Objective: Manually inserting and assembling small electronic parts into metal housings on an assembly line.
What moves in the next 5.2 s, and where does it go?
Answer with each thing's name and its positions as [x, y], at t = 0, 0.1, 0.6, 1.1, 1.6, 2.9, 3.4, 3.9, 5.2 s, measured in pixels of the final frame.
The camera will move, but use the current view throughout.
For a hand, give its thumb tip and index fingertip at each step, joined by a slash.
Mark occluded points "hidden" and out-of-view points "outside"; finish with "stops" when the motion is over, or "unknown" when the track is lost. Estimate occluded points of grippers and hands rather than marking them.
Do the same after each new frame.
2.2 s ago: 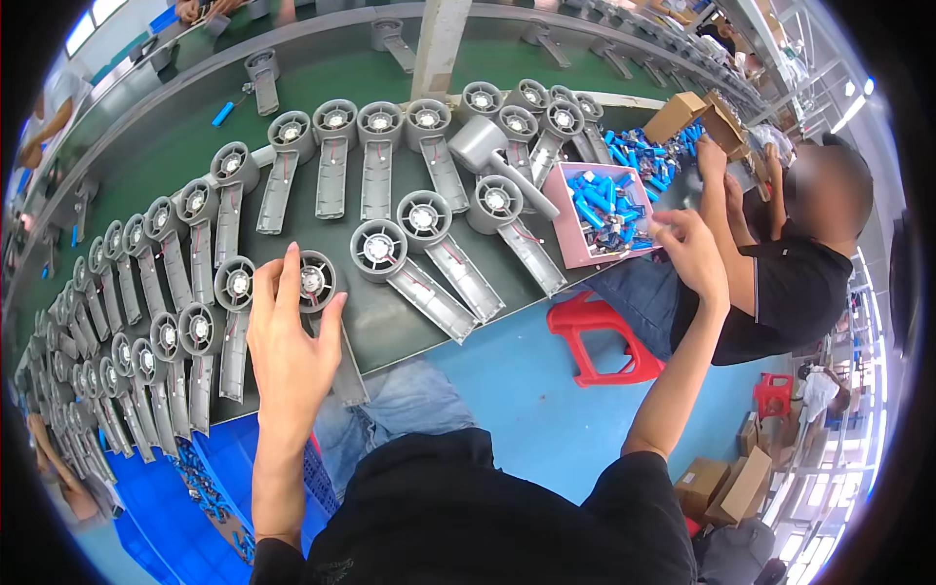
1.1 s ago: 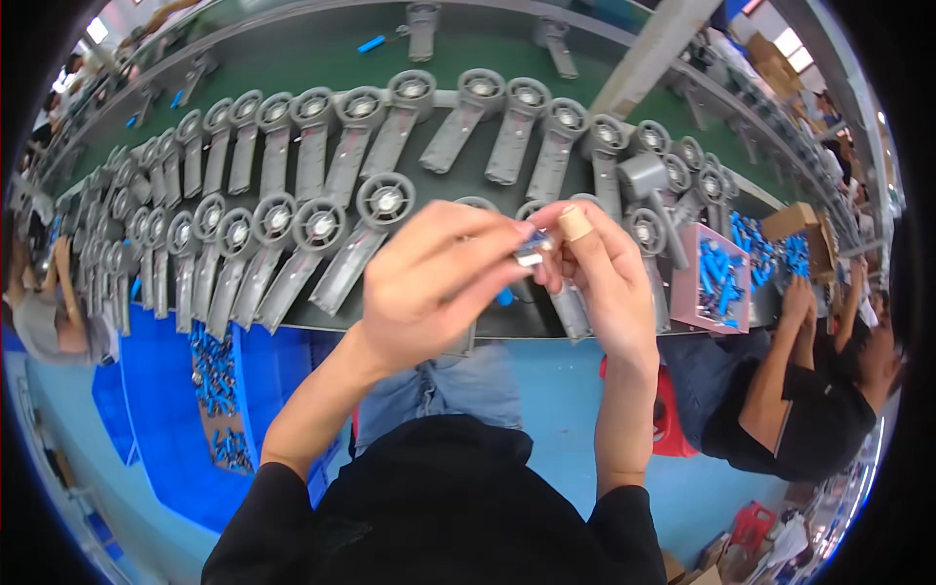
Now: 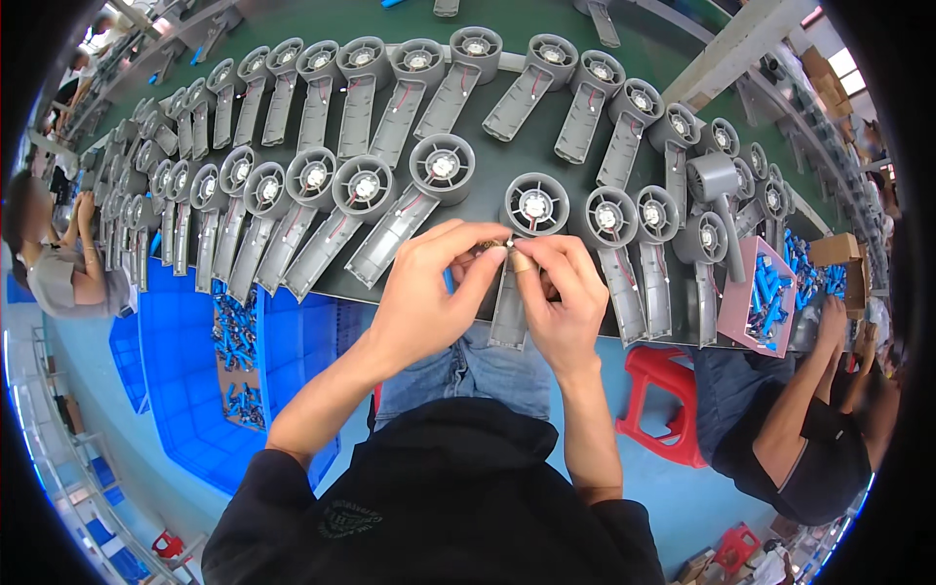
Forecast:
grey fan housing: hidden hidden hidden hidden hidden [508, 8] [443, 9] [528, 253] [523, 243]
blue battery with circuit board: [475, 256] [473, 256] [486, 283] [486, 286] [482, 283] outside stops
blue battery with circuit board: hidden hidden hidden hidden hidden hidden hidden [790, 306] [462, 238]
left hand: [495, 256]/[501, 242] [492, 259]/[501, 234] [481, 277]/[507, 238] [482, 270]/[506, 235] [473, 261]/[503, 228] outside outside [541, 237]/[541, 168] [444, 246]/[479, 202]
right hand: [519, 257]/[523, 243] [517, 257]/[520, 243] [518, 257]/[525, 245] [518, 256]/[525, 246] [514, 250]/[519, 243] [580, 29]/[604, 50] [794, 292]/[794, 300] [791, 307]/[792, 313] [570, 299]/[575, 297]

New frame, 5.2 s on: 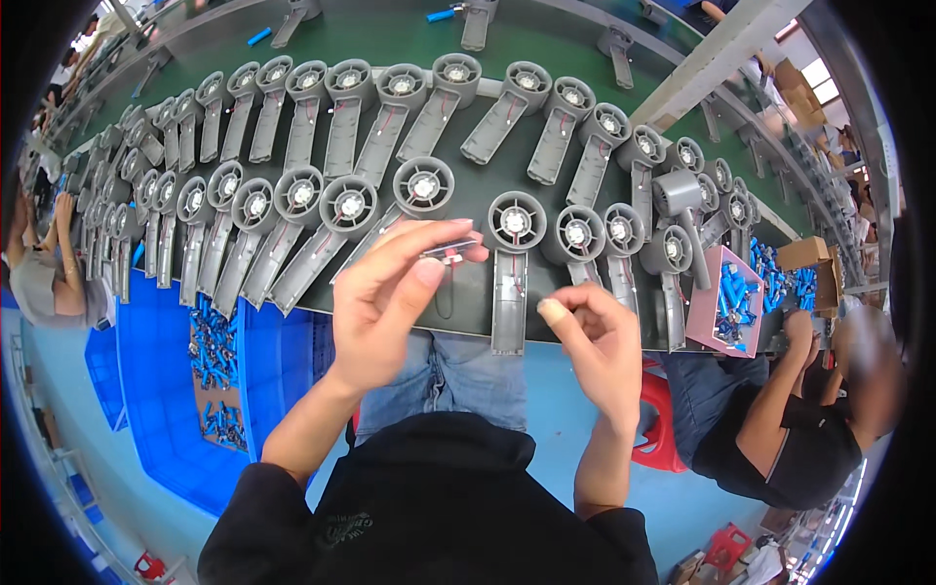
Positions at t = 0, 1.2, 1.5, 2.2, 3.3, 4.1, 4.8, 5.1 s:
blue battery with circuit board: [446, 254] [445, 279] [452, 269] [464, 273] [466, 295] [462, 300] [459, 300] [452, 297]
left hand: [430, 262]/[461, 222] [476, 266]/[481, 250] [474, 266]/[474, 234] [462, 271]/[475, 244] [459, 294]/[477, 253] [455, 288]/[472, 253] [456, 287]/[475, 256] [451, 281]/[471, 254]
right hand: [544, 311]/[548, 310] [501, 265]/[502, 252] [497, 269]/[502, 255] [494, 267]/[499, 258] [493, 276]/[495, 263] [491, 276]/[494, 267] [489, 278]/[493, 266] [501, 290]/[512, 283]

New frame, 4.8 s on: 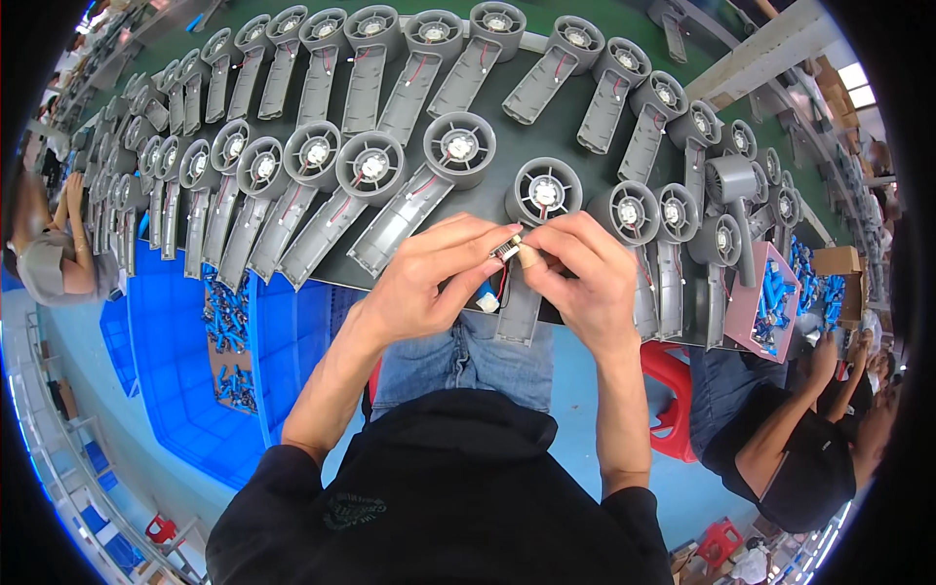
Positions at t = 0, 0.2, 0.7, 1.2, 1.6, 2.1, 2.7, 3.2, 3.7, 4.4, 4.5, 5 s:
grey fan housing: [535, 234] [535, 234] outside outside stops
grey fan housing: hidden hidden outside outside outside [535, 246] [535, 245] [547, 243] stops
blue battery with circuit board: [494, 278] [487, 273] outside outside outside outside outside outside outside hidden hidden hidden
blue battery with circuit board: hidden hidden hidden hidden hidden hidden [778, 300] [824, 301] [500, 203] [497, 222] [497, 224] [495, 234]
left hand: [491, 261]/[515, 228] [486, 254]/[510, 225] outside outside outside [550, 237]/[561, 161] [551, 229]/[558, 159] [612, 241]/[631, 202] [497, 229]/[526, 176] [513, 280]/[511, 270] [502, 270]/[508, 258] [489, 252]/[507, 192]
right hand: [528, 252]/[534, 240] [540, 266]/[553, 259] [618, 19]/[637, 49] [607, 14]/[625, 34] [811, 290]/[810, 296] [782, 281]/[781, 299] [779, 298]/[783, 291] [828, 306]/[829, 295] [583, 283]/[574, 254] [542, 264]/[528, 238] [531, 262]/[521, 241] [525, 258]/[533, 248]

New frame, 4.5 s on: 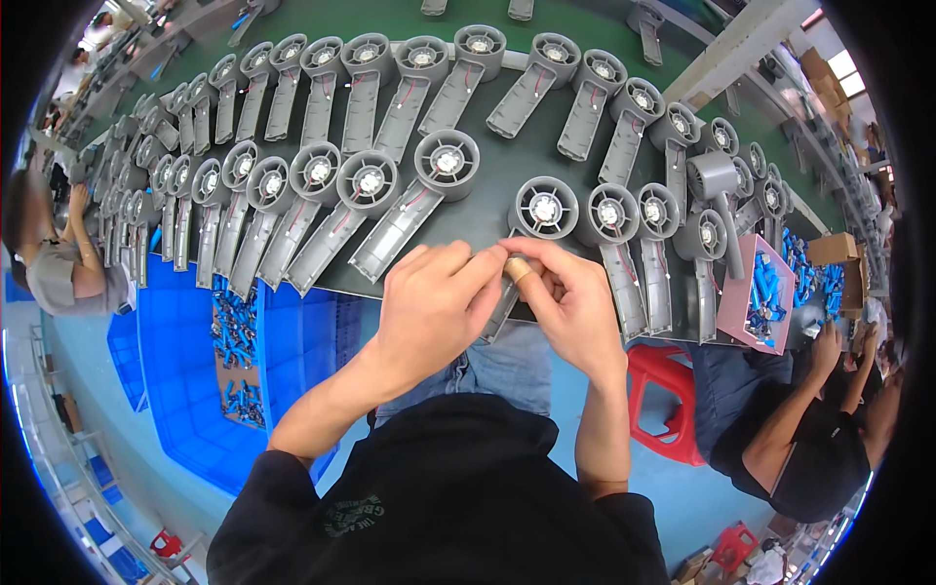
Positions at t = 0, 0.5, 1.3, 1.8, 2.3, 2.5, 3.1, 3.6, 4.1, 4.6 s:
grey fan housing: [531, 241] [531, 241] [531, 241] [531, 241] [530, 245] [577, 204] [506, 2] outside stops
grey fan housing: hidden hidden hidden hidden outside outside [432, 3] outside [516, 261] [532, 267]
blue battery with circuit board: [486, 232] [486, 242] [501, 259] [490, 266] [505, 244] [549, 176] outside stops
blue battery with circuit board: hidden hidden hidden hidden hidden hidden hidden hidden [784, 287] [830, 262]
left hand: [492, 274]/[497, 262] [478, 257]/[493, 201] [480, 272]/[512, 237] [475, 267]/[505, 238] [477, 254]/[504, 225] [514, 168]/[539, 136] outside outside [529, 250]/[534, 185] [570, 239]/[576, 200]
right hand: [520, 266]/[510, 247] [514, 263]/[521, 253] [520, 258]/[523, 250] [516, 256]/[524, 249] [525, 299]/[536, 299] [582, 255]/[578, 277] [509, 9]/[526, 33] [804, 226]/[802, 246] [785, 283]/[785, 289] [852, 282]/[842, 273]

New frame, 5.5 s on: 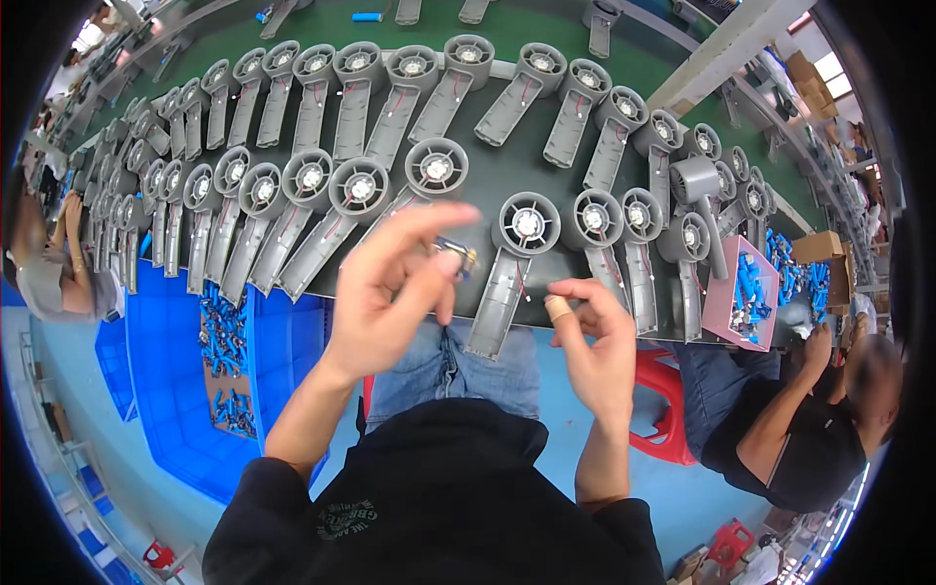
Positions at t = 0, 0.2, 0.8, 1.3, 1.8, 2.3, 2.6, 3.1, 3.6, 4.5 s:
grey fan housing: [510, 271] [510, 271] [510, 271] [510, 271] [510, 271] [510, 271] [510, 271] [510, 271] [510, 271] [579, 9]
blue battery with circuit board: [455, 259] [454, 261] [453, 267] [442, 288] [469, 288] [472, 295] [473, 286] [473, 299] [470, 304] [517, 10]
left hand: [449, 266]/[470, 235] [486, 298]/[500, 283] [467, 275]/[483, 258] [479, 275]/[479, 264] [467, 280]/[471, 239] [470, 283]/[482, 250] [471, 279]/[482, 248] [470, 280]/[486, 254] [468, 275]/[486, 251] outside
right hand: [556, 302]/[553, 290] [542, 304]/[532, 284] [502, 274]/[499, 256] [493, 277]/[499, 261] [496, 274]/[498, 261] [497, 273]/[503, 261] [495, 270]/[501, 259] [502, 270]/[511, 261] [500, 269]/[508, 262] [582, 29]/[593, 50]

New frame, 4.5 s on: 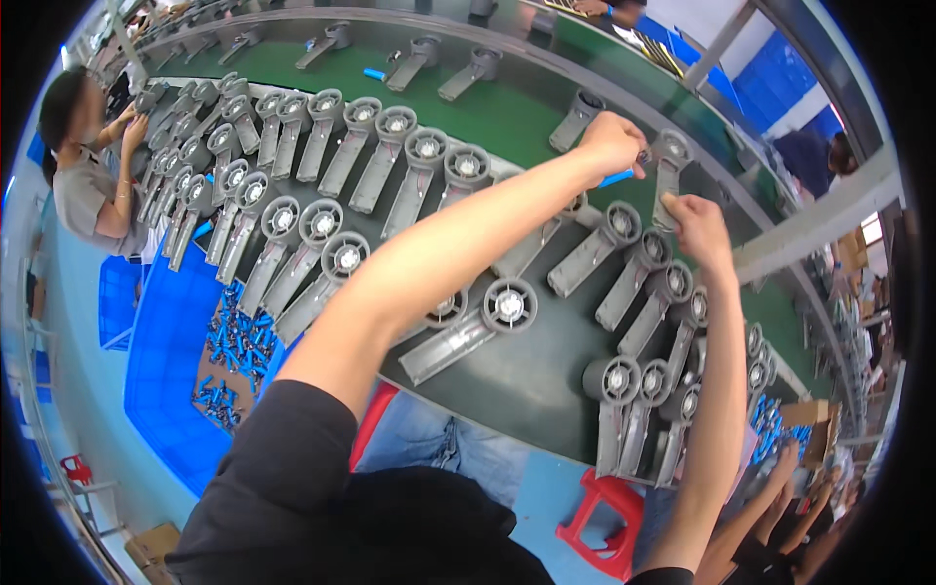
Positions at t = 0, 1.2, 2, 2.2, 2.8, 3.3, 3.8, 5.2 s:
grey fan housing: [670, 175] [577, 126] [577, 126] [577, 126] [577, 126] [577, 126] [577, 126] hidden
grey fan housing: [576, 120] [554, 367] [555, 386] stops
blue battery with circuit board: [623, 173] [542, 136] [542, 136] [542, 136] [542, 136] [542, 136] [542, 136] hidden
blue battery with circuit board: hidden [722, 457] [718, 422] [628, 413] [570, 398] [530, 386] [527, 377] [524, 388]
left hand: [645, 151]/[645, 152] [549, 371]/[584, 306] [617, 398]/[629, 421] [589, 375]/[615, 384] [502, 388]/[533, 381] [535, 411]/[542, 401] [515, 390]/[541, 377] [505, 392]/[531, 378]
right hand: [666, 199]/[668, 220] [724, 455]/[728, 467] [722, 457]/[713, 442] [625, 455]/[628, 440] [555, 419]/[562, 405] [558, 409]/[560, 396] [536, 397]/[542, 391] [536, 392]/[546, 391]

